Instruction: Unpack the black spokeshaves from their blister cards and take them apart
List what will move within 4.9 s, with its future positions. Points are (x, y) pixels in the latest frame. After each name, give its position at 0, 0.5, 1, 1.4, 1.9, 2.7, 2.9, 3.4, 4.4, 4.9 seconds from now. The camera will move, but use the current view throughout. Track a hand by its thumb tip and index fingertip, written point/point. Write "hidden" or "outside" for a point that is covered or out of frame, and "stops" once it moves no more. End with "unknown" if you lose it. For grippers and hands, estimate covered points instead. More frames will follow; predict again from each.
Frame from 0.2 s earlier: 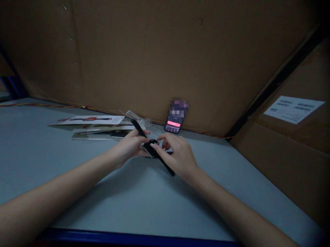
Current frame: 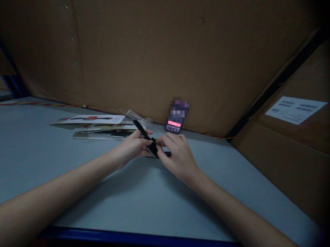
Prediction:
black spokeshave: (153, 148) (154, 149) (151, 148) (153, 149) (152, 148) (152, 153) stops
black spokeshave cap iron with blade: (154, 145) (155, 146) (153, 145) (154, 147) (153, 144) (154, 151) (153, 154) (153, 153) stops
left hand: (153, 143)/(153, 132) (151, 143)/(151, 133) (153, 142)/(149, 135) (152, 142)/(150, 136) (151, 142)/(148, 134) (152, 145)/(150, 137) (153, 148)/(150, 141) (153, 148)/(151, 141) (154, 147)/(150, 139) (152, 146)/(150, 138)
right hand: (159, 147)/(157, 147) (161, 145)/(157, 139) (156, 150)/(152, 148) (164, 146)/(150, 139) (158, 149)/(152, 149) (158, 151)/(152, 149) (158, 154)/(152, 154) (161, 155)/(153, 159) (154, 151)/(155, 148) (159, 148)/(156, 142)

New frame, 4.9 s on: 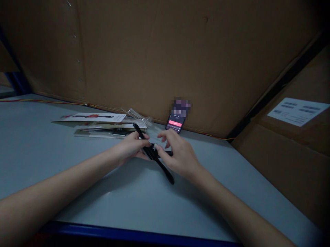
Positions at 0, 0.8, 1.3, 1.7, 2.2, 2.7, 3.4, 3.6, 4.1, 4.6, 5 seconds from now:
black spokeshave: (152, 152) (151, 153) (152, 153) (151, 155) (151, 151) (155, 149) (158, 145) (158, 146) (163, 156) (153, 165) (146, 166)
small silver thumb screw: (154, 148) (155, 146) (155, 146) (161, 146) (166, 147) hidden hidden hidden hidden (168, 148) (168, 148)
black spokeshave cap iron with blade: (154, 150) (153, 149) (154, 149) (153, 152) (154, 149) (157, 145) (162, 142) (163, 141) (172, 143) (180, 149) (177, 149)
left hand: (153, 145)/(150, 137) (152, 145)/(150, 138) (152, 145)/(150, 138) (154, 146)/(152, 139) (152, 144)/(149, 136) (155, 143)/(152, 135) (157, 139)/(158, 136) (155, 140)/(153, 134) (153, 144)/(155, 145) (139, 164)/(131, 162) (128, 165)/(122, 163)
right hand: (159, 147)/(157, 141) (155, 149)/(156, 150) (156, 149)/(155, 146) (157, 151)/(154, 151) (168, 146)/(166, 148) (154, 147)/(151, 141) (161, 142)/(162, 140) (162, 141)/(165, 139) (170, 139)/(172, 139) (176, 146)/(178, 146) (175, 149)/(175, 146)

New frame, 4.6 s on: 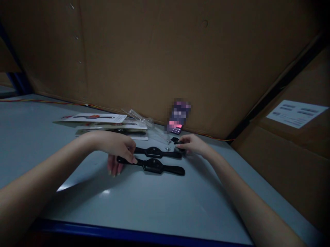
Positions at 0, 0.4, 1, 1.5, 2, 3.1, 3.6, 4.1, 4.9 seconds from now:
black spokeshave: (153, 165) (146, 167) stops
black spokeshave: (108, 130) (108, 130) (108, 130) (108, 130) (118, 131) (119, 137) (122, 128) (145, 130) (162, 123)
white printed backing card: (131, 136) (131, 136) (131, 136) (131, 136) (117, 134) (116, 141) (120, 126) (142, 126) (155, 121)
clear plastic blister cover: (108, 129) (108, 129) (108, 129) (108, 129) (120, 131) (119, 137) (122, 126) (146, 128) (160, 121)
white printed backing card: (92, 118) (92, 118) (92, 118) (92, 116) (94, 109) (92, 111) (95, 111) hidden hidden
white printed backing card: (110, 126) (110, 126) (110, 126) (120, 123) stops
left hand: (139, 163)/(132, 161) (128, 164)/(123, 163) (129, 158)/(123, 150) (117, 134)/(122, 125) (126, 136)/(120, 128) (124, 145)/(116, 133) (124, 137)/(121, 119) (143, 143)/(141, 123) (128, 119)/(132, 108)
right hand: (176, 146)/(178, 147) (175, 150)/(175, 147) (174, 146)/(174, 143) (173, 140)/(173, 140) (172, 140)/(172, 142) (171, 141)/(170, 143) (169, 140)/(168, 140) (167, 139)/(168, 129) (183, 126)/(181, 124)

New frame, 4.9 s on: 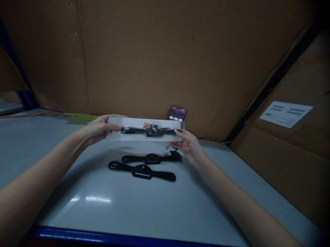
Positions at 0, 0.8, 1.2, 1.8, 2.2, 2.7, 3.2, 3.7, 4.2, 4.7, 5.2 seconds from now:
black spokeshave: (153, 131) (161, 144) (164, 140) (168, 138) (175, 134) (183, 131) (169, 138) (152, 140) (111, 117) (127, 130) (148, 151)
white printed backing card: (146, 130) (145, 133) (143, 131) (127, 127) (113, 122) (112, 131) (109, 142) stops
clear plastic blister cover: (152, 130) (158, 140) (162, 139) (167, 137) (175, 133) (176, 128) (162, 134) (149, 129) (151, 138) (148, 138) (148, 138)
small silver thumb screw: hidden hidden hidden hidden hidden hidden hidden hidden (108, 113) (128, 126) (153, 147)
left hand: (125, 128)/(129, 118) (134, 128)/(133, 118) (129, 120)/(128, 113) (112, 117)/(112, 112) (97, 116)/(98, 111) (100, 120)/(97, 119) (127, 135)/(125, 129) (149, 139)/(152, 135) (105, 120)/(108, 115) (126, 129)/(126, 126) (150, 146)/(150, 140)
right hand: (176, 132)/(175, 130) (163, 154)/(160, 128) (169, 149)/(164, 126) (177, 140)/(161, 130) (185, 137)/(169, 127) (195, 137)/(178, 123) (182, 144)/(164, 128) (164, 148)/(158, 127) (154, 142)/(151, 126) (155, 136)/(156, 120) (152, 152)/(155, 148)

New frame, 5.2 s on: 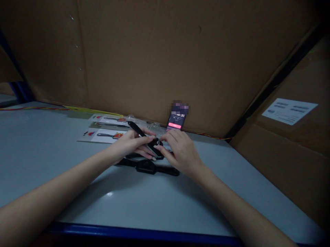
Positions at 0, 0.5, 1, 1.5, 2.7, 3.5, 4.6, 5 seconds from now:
black spokeshave: (154, 147) (153, 157) (150, 157) (153, 151) stops
small silver thumb screw: (159, 143) (159, 149) (154, 151) (156, 145) stops
right hand: (158, 148)/(161, 144) (157, 153)/(159, 155) (166, 147)/(160, 143) (164, 148)/(156, 144) (158, 152)/(154, 148) (160, 151)/(157, 151) (162, 148)/(155, 147) (159, 150)/(157, 145)

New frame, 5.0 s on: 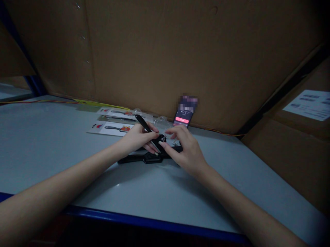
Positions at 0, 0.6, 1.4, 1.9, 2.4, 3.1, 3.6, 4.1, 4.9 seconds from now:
right hand: (166, 144)/(164, 138) (166, 142)/(165, 138) (166, 142)/(163, 142) (164, 146)/(163, 140) (170, 146)/(161, 147) (166, 145)/(162, 137) (167, 145)/(161, 145) (169, 143)/(160, 142) (171, 142)/(168, 138)

